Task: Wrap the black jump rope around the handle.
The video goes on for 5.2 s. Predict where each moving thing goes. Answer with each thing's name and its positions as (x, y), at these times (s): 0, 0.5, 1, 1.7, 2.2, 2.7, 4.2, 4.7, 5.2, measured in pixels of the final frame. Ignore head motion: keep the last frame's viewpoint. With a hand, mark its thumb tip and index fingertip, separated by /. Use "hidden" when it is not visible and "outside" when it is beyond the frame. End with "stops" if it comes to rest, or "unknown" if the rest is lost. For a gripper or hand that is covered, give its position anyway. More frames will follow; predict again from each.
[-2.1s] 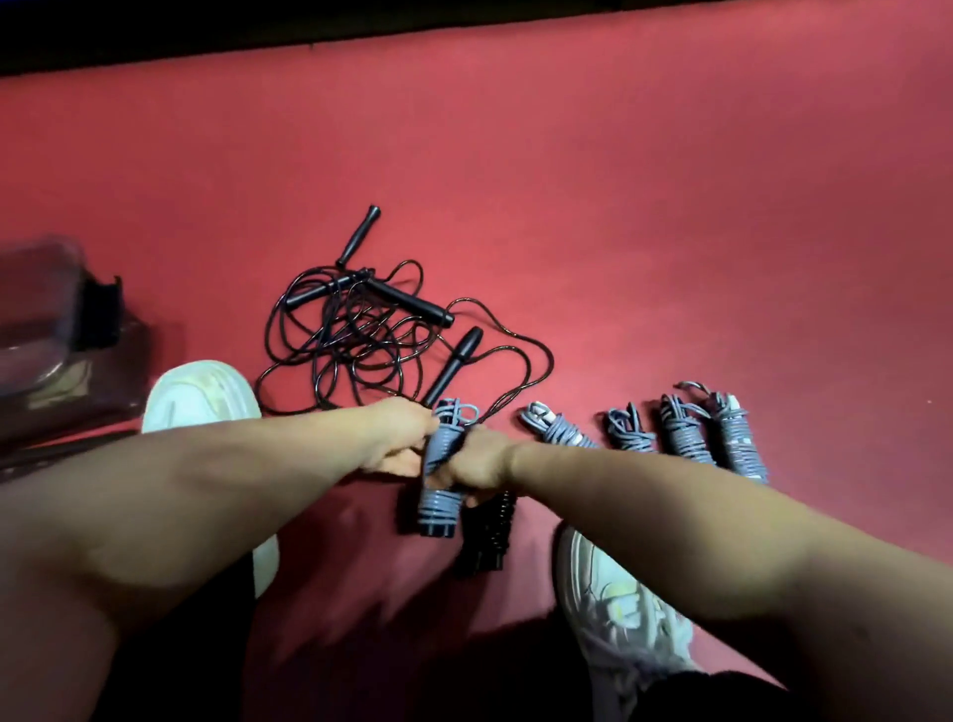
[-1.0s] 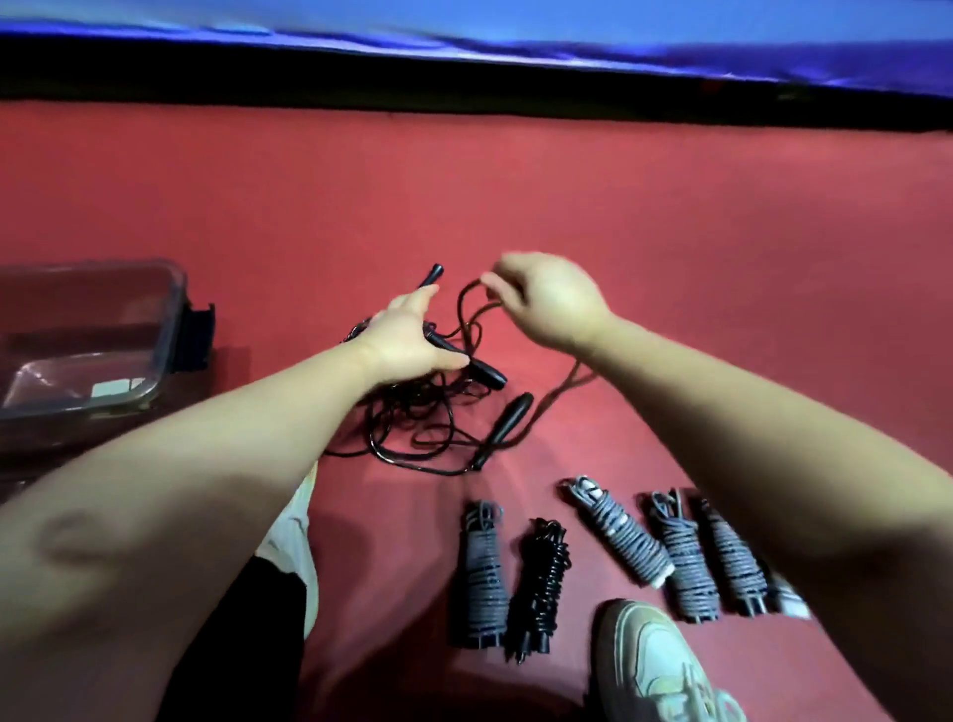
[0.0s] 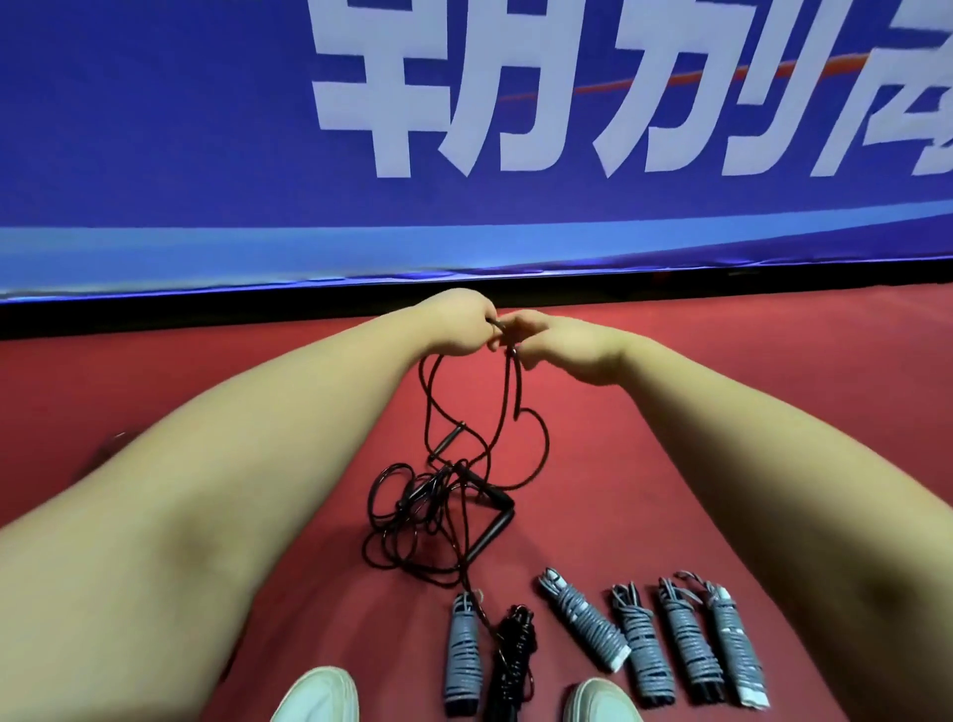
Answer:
black jump rope: (476, 387) (458, 376) (449, 373) (436, 402) (431, 397) (415, 413) (449, 428) (499, 408) (489, 384)
left hand: (491, 326)/(491, 345) (445, 369)/(439, 378) (476, 318)/(481, 325) (428, 359)/(427, 377) (435, 376)/(438, 380) (426, 387)/(421, 402) (441, 384)/(450, 401) (506, 435)/(514, 414) (483, 359)/(476, 373)
right hand: (519, 362)/(487, 335) (531, 278)/(530, 294) (538, 362)/(533, 297) (577, 356)/(581, 314) (473, 324)/(475, 338) (554, 284)/(540, 302) (522, 309)/(521, 338) (572, 260)/(564, 292) (561, 263)/(554, 291)

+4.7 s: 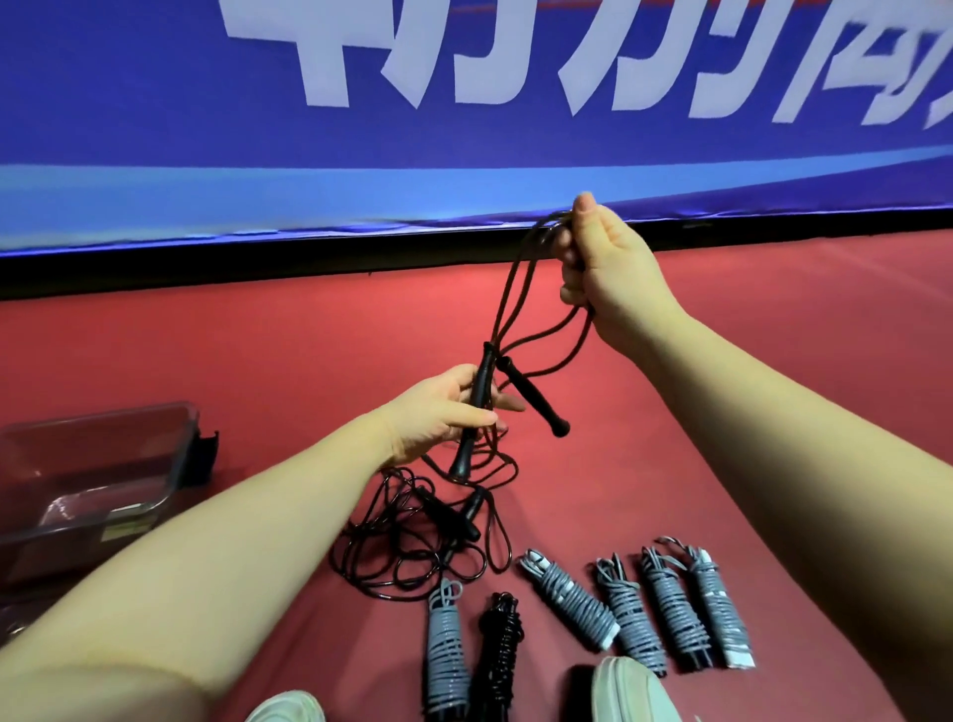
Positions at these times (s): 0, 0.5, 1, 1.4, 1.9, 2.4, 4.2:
black jump rope: (488, 390) (474, 360) (443, 370) (428, 354) (421, 365) (442, 347) (376, 311)
left hand: (494, 419)/(502, 393) (461, 327)/(453, 344) (454, 352)/(467, 337) (448, 350)/(455, 325) (453, 361)/(445, 376) (447, 340)/(449, 305) (351, 268)/(357, 263)
right hand: (580, 196)/(572, 238) (565, 200)/(557, 237) (537, 185)/(521, 219) (513, 305)/(493, 338) (484, 328)/(477, 367) (475, 301)/(461, 320) (419, 310)/(401, 343)

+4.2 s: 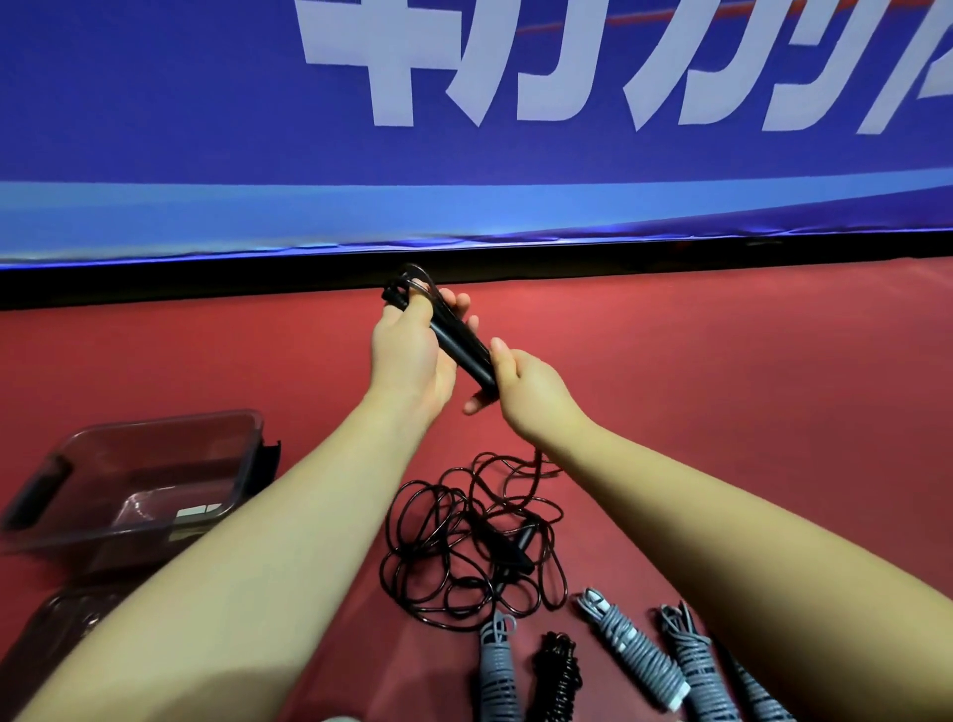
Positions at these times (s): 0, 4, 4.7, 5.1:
black jump rope: (451, 335) (558, 485) (458, 394) (470, 400)
left hand: (428, 291)/(435, 286) (561, 507)/(552, 513) (472, 378)/(476, 389) (485, 384)/(493, 394)
right hand: (495, 335)/(474, 368) (558, 437)/(584, 471) (541, 423)/(530, 454) (511, 428)/(525, 436)

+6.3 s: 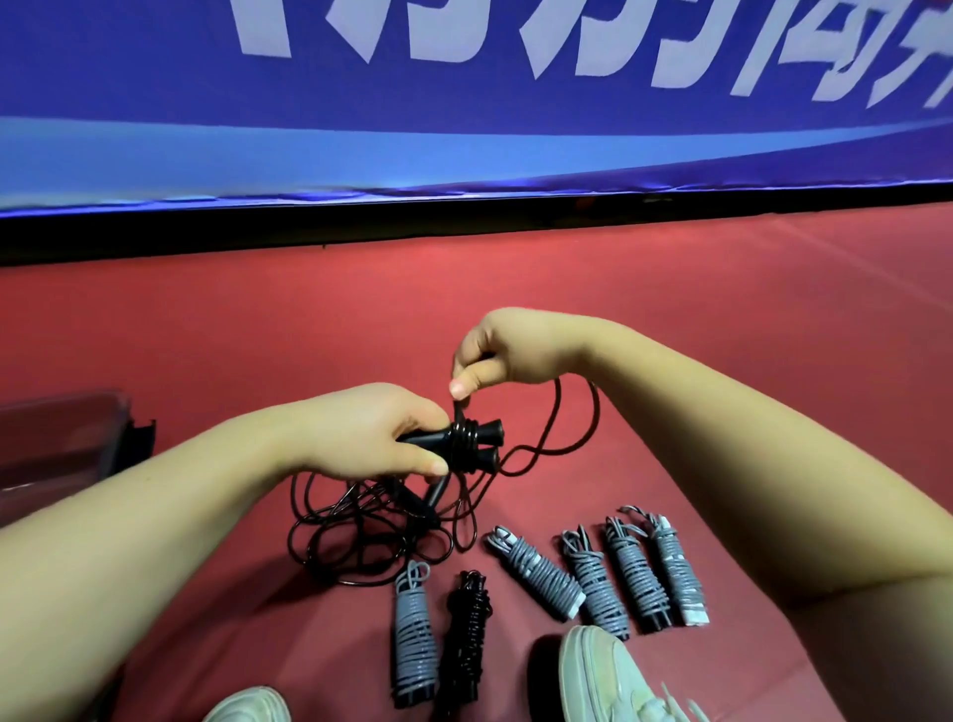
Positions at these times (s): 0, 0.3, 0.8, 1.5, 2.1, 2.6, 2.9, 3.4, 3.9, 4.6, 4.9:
black jump rope: (451, 445) (456, 410) (392, 351) (316, 332) (345, 342) (395, 394) (424, 441) (375, 363) (335, 351) (326, 332) (310, 332)
left hand: (446, 466)/(408, 454) (460, 434)/(457, 396) (412, 340)/(423, 324) (329, 316)/(332, 303) (358, 358)/(360, 316) (396, 413)/(387, 410) (417, 464)/(403, 451) (394, 369)/(386, 379) (356, 343)/(351, 345) (345, 320)/(339, 335) (328, 325)/(318, 326)
right hand: (442, 390)/(462, 395) (448, 381)/(479, 432) (453, 357)/(433, 339) (426, 413)/(435, 428) (398, 363)/(401, 358) (383, 372)/(385, 337) (423, 402)/(416, 397) (401, 366)/(397, 386) (384, 361)/(375, 356) (396, 384)/(398, 352) (377, 365)/(378, 389)

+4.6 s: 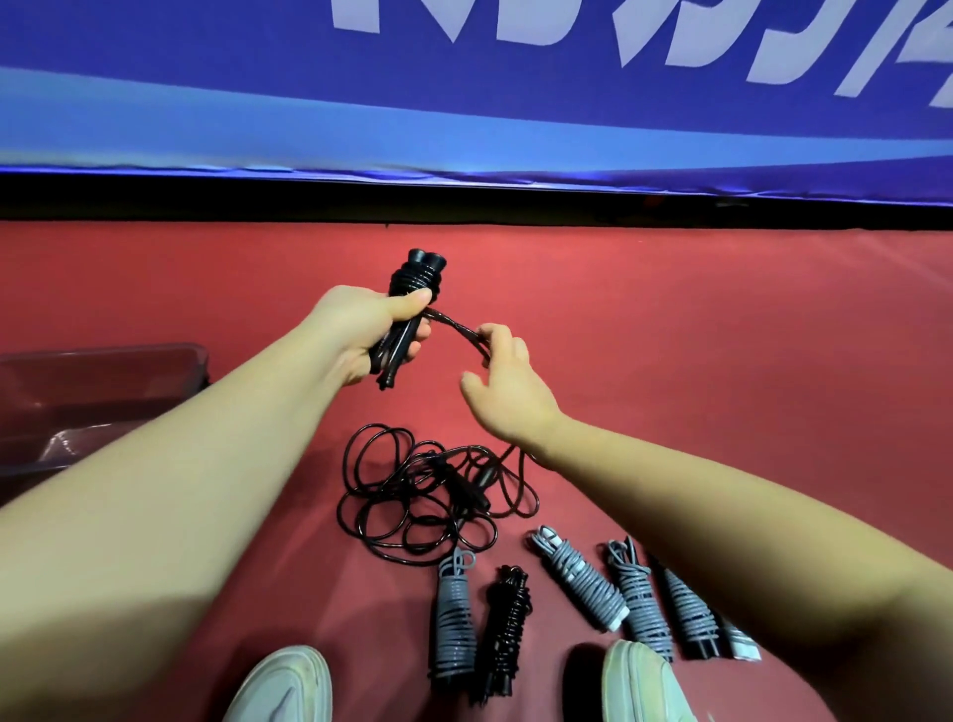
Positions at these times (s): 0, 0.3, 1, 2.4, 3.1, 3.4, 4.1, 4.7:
black jump rope: (407, 310) (392, 309) (416, 349) (485, 398) (484, 281) (471, 251) (462, 220) (495, 397)
left hand: (429, 299)/(420, 314) (410, 304)/(401, 303) (424, 356)/(432, 321) (478, 418)/(453, 370) (479, 262)/(500, 289) (446, 239)/(480, 247) (453, 196)/(466, 231) (501, 412)/(494, 368)
right hand: (468, 369)/(472, 338) (453, 349)/(448, 372) (495, 351)/(494, 381) (477, 364)/(496, 367) (505, 249)/(493, 270) (497, 234)/(476, 255) (522, 280)/(511, 325) (506, 334)/(512, 350)

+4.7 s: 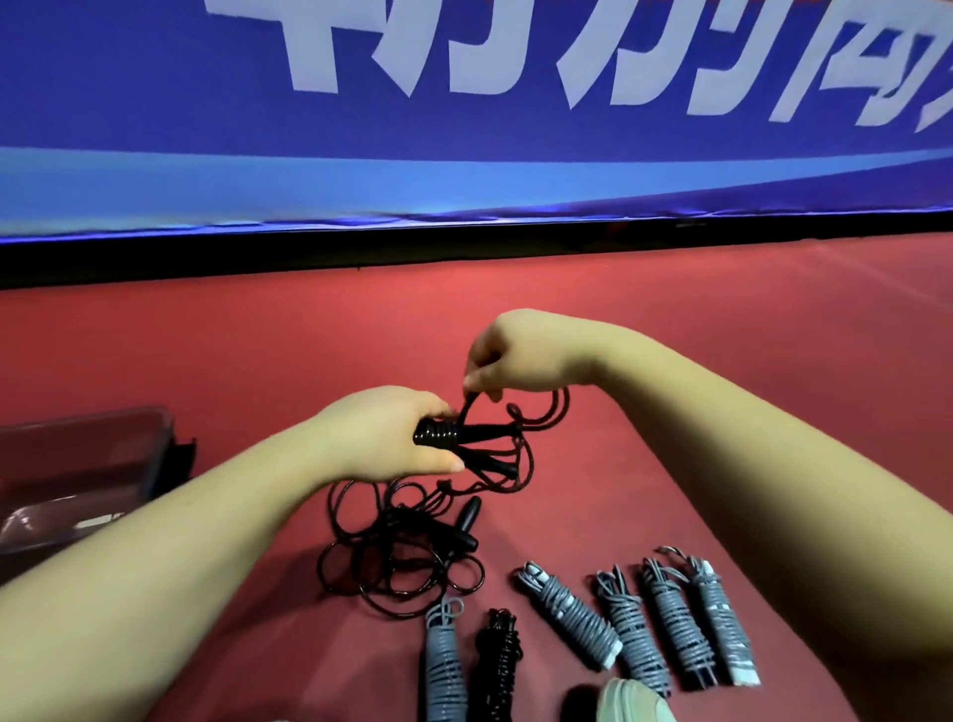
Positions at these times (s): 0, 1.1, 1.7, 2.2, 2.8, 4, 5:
black jump rope: (457, 441) (389, 334) (458, 413) (441, 415) (390, 348) (399, 334) (444, 413)
left hand: (464, 456)/(457, 410) (392, 336)/(391, 293) (449, 420)/(445, 402) (448, 422)/(456, 392) (383, 347)/(403, 323) (386, 304)/(409, 315) (445, 423)/(448, 382)
right hand: (462, 378)/(471, 392) (456, 394)/(456, 430) (487, 417)/(486, 423) (459, 388)/(453, 382) (477, 375)/(457, 392) (461, 363)/(415, 321) (481, 408)/(479, 409)

